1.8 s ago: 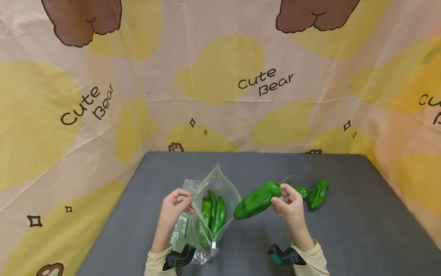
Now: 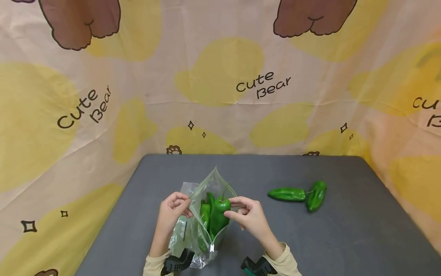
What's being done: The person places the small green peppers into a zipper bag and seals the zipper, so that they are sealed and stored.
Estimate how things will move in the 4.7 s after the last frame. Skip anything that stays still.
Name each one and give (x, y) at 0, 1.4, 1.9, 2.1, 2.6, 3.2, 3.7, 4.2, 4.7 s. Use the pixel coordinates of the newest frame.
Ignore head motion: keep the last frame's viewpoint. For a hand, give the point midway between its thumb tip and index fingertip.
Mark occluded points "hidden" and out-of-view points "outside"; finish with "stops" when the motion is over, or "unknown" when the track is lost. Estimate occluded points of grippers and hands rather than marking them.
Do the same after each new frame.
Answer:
right hand: (223, 208) (228, 205) (266, 201) (282, 201) (296, 203) (294, 196) stops

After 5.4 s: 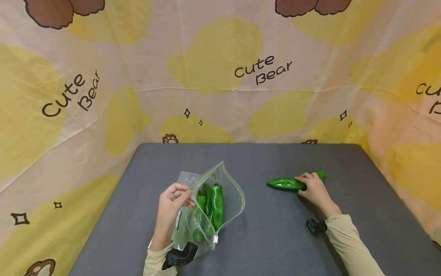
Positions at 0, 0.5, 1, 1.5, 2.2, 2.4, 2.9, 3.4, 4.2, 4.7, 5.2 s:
green pepper: (286, 184) (283, 185) (280, 181) (279, 179) (282, 170) (282, 169) (277, 175) (271, 178) (267, 181) (251, 186) (242, 192)
right hand: (294, 185) (291, 188) (288, 186) (287, 186) (288, 182) (284, 183) (275, 188) (270, 190) (261, 194) (249, 198) (238, 205)

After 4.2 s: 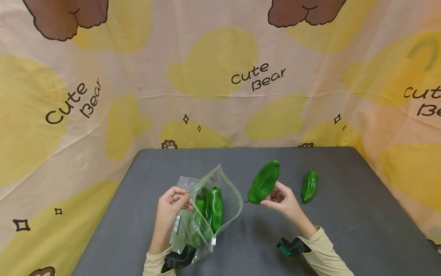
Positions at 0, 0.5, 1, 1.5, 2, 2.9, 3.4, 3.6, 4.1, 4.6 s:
green pepper: (264, 182) (249, 187) (240, 193) (228, 204) (224, 207) (206, 222) hidden hidden hidden hidden
right hand: (259, 195) (247, 199) (236, 206) (225, 211) (222, 218) (216, 221) (217, 217) (222, 211) (236, 197) (248, 188)

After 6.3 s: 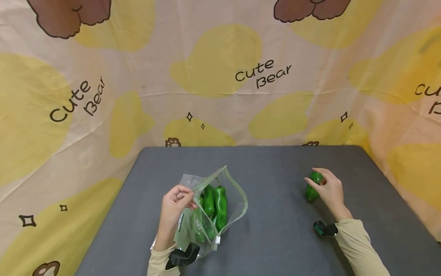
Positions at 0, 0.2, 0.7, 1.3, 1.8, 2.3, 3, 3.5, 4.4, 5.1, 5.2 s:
green pepper: (314, 186) (314, 186) (314, 186) (311, 184) (312, 185) (311, 184) (311, 178) (300, 174) (271, 181) (261, 188) (258, 190)
right hand: (307, 174) (313, 174) (315, 179) (316, 183) (315, 184) (314, 183) (313, 178) (302, 175) (272, 185) (262, 190) (259, 192)

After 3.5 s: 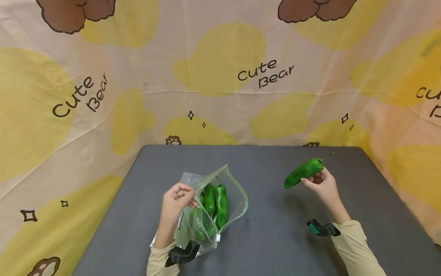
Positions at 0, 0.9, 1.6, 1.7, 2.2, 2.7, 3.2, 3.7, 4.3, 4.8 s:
green pepper: (304, 172) (274, 180) (264, 185) (261, 187) (249, 193) (234, 200) (229, 205) (225, 206) (218, 215) (206, 227)
right hand: (303, 175) (273, 184) (263, 189) (261, 191) (249, 199) (236, 203) (230, 206) stops

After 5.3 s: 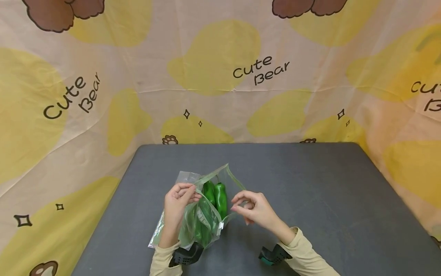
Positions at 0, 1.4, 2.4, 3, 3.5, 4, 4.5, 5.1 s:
clear zipper bag with green cartoon print: (201, 211) (208, 210) (213, 213) stops
left hand: (191, 189) (231, 198) (249, 205) (262, 234) (264, 240) (266, 245) stops
right hand: (230, 207) (250, 229) (261, 231) (265, 238) (265, 245) (265, 251) (266, 248) (266, 240)

